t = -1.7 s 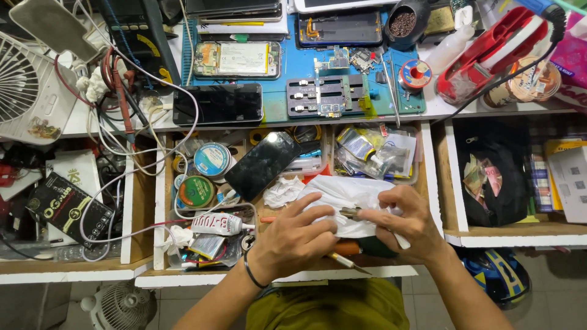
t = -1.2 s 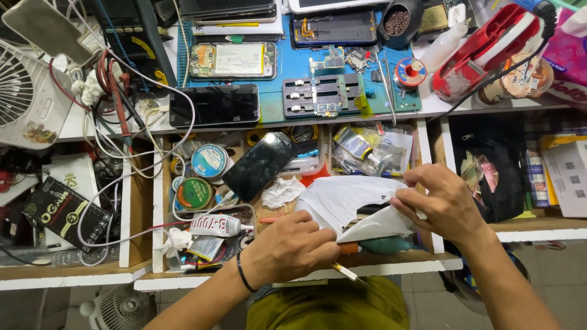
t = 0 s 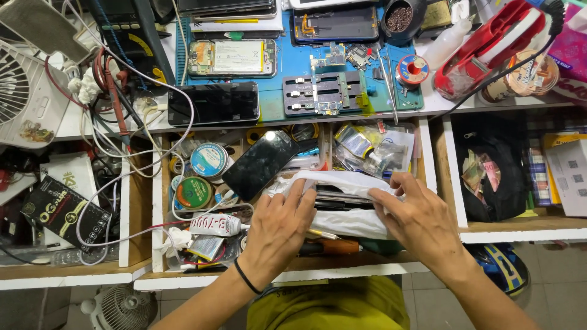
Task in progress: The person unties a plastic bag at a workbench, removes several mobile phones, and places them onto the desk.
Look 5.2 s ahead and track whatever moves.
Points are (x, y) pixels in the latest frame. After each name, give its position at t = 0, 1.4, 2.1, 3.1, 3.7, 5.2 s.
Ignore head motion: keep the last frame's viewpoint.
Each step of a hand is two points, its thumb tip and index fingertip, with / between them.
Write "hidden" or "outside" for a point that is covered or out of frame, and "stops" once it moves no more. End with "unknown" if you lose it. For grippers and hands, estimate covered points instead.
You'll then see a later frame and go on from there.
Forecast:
white plastic bag of phones: (341, 205) (354, 218) stops
craft knife with a brass-colored handle: (317, 233) (417, 209) (424, 148) (351, 159) (356, 165) (356, 165)
left hand: (309, 206)/(311, 190) (388, 226)/(393, 165) (270, 187)/(266, 152) (274, 185)/(279, 162) (268, 149)/(274, 131) (277, 148)/(284, 130)
right hand: (379, 206)/(375, 193) (402, 203)/(358, 186) (430, 159)/(415, 144) (356, 160)/(375, 158) (348, 118)/(344, 82) (364, 124)/(377, 98)

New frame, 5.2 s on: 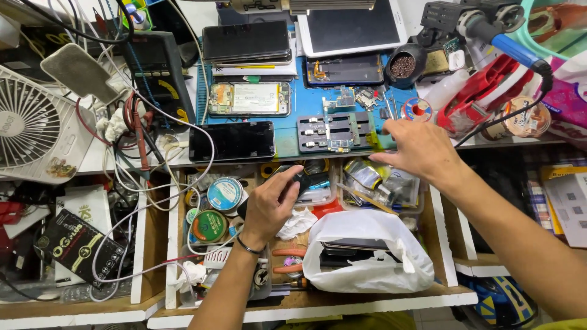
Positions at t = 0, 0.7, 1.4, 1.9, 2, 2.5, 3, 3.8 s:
gray circuit board holder with a phone board: (336, 132) (336, 132) (336, 132) (336, 132) (336, 132) (337, 132) (366, 101) outside
small strip of yellow tape: (374, 140) (380, 141) (386, 142) stops
right hand: (375, 160)/(387, 135) (400, 144)/(401, 146) (387, 149)/(388, 147) (375, 146)/(388, 123) (367, 152)/(377, 122) (362, 154)/(366, 123) (401, 124)/(411, 94) outside

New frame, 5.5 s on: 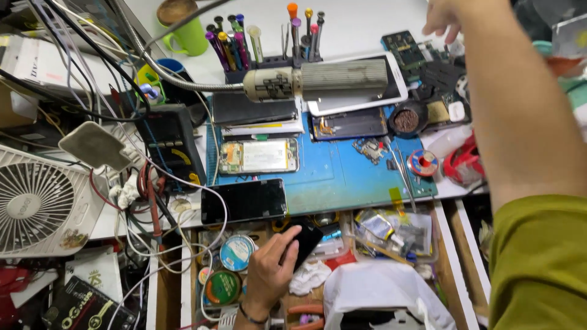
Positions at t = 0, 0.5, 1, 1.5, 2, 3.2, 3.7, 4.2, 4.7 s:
white plastic bag of phones: (383, 301) (383, 301) (379, 300) (383, 300) (384, 299) (362, 280) (371, 281) (390, 286) (392, 283)
left hand: (296, 243)/(300, 226) (291, 266)/(300, 261) (363, 329)/(377, 302) (392, 319)/(382, 299) outside/(381, 308) (362, 326)/(356, 268) (395, 278)/(380, 275) (431, 285)/(423, 281) (422, 279)/(424, 270)
right hand: (435, 29)/(456, 28) (517, 187)/(545, 232) outside outside outside (400, 312)/(413, 314) (415, 302)/(423, 308) (424, 299)/(435, 288) (426, 297)/(432, 288)

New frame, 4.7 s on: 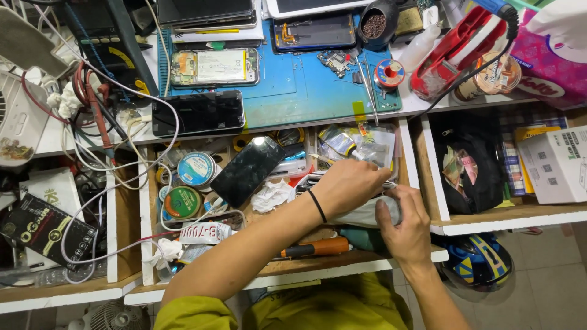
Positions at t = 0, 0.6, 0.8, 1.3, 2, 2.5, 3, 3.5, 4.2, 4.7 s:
white plastic bag of phones: (356, 204) (348, 203) (351, 203) (357, 208) (363, 209) (357, 208) (353, 210) (348, 210) (339, 214) (337, 219)
silver-white smartphone with a black screen: hidden hidden hidden hidden hidden hidden hidden hidden (340, 184) (311, 157)
left hand: (378, 185)/(380, 177) (343, 186)/(346, 179) (349, 189)/(351, 182) (350, 205)/(353, 190) (353, 193)/(357, 185) (352, 210)/(346, 189) (332, 208)/(337, 187) (326, 209)/(331, 187) (328, 190)/(330, 178) (298, 149)/(311, 147)
right hand: (379, 200)/(387, 193) (382, 200)/(378, 198) (383, 204)/(381, 195) (372, 206)/(383, 199) (386, 212)/(389, 177) (378, 209)/(368, 188) (378, 212)/(370, 184) (390, 210)/(375, 184) (388, 209)/(373, 191) (379, 213)/(372, 193)

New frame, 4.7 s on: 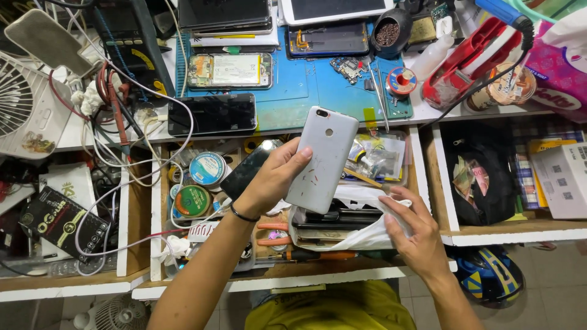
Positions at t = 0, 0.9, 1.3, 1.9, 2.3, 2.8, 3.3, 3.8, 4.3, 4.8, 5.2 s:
white plastic bag of phones: (347, 220) (355, 229) stops
silver-white smartphone with a black screen: (322, 159) (435, 192) (399, 144) (363, 131) (371, 130) (398, 130) (399, 135) (399, 135) (390, 128) (383, 130) (381, 128)
left hand: (309, 151)/(322, 150) (404, 219)/(388, 165) (379, 205)/(385, 161) (334, 175)/(349, 168) (343, 180)/(354, 170) (377, 180)/(371, 177) (379, 182)/(384, 179) (354, 177)/(363, 166) (366, 186)/(371, 157) (361, 186)/(368, 155) (358, 186)/(363, 152)
right hand: (387, 218)/(381, 198) (417, 205)/(402, 173) (409, 159)/(412, 115) (392, 162)/(400, 118) (388, 164)/(404, 115) (395, 151)/(377, 126) (409, 157)/(373, 108) (399, 157)/(383, 105) (390, 145)/(378, 112) (387, 144)/(367, 119) (386, 143)/(360, 127)

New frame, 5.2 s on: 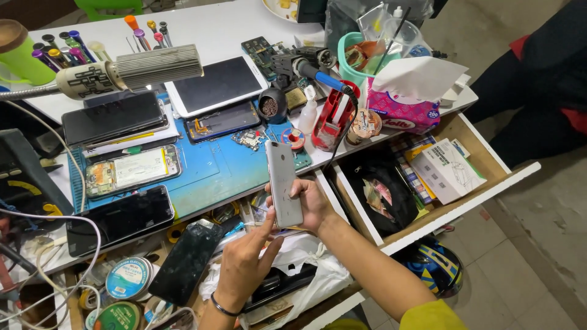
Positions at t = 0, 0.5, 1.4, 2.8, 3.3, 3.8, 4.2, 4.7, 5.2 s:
silver-white smartphone with a black screen: (284, 183) (286, 186) (283, 184) (217, 185) (208, 195) stops
black QWERTY keypad phone: hidden hidden hidden hidden hidden hidden (245, 245) (212, 181) (213, 179)
left hand: (281, 240)/(272, 211) (282, 240)/(273, 212) (283, 236)/(264, 204) (192, 183)/(176, 183) (274, 292)/(269, 276) (265, 273)/(275, 259) (242, 250)/(238, 228) (213, 192)/(222, 183) (239, 206)/(217, 176)
right hand: (292, 195)/(268, 188) (292, 195)/(269, 188) (285, 192)/(264, 180) (316, 282)/(319, 273) (304, 263)/(290, 247) (304, 249)/(291, 242) (305, 255)/(292, 245) (307, 257)/(301, 251) (309, 256)/(304, 255)

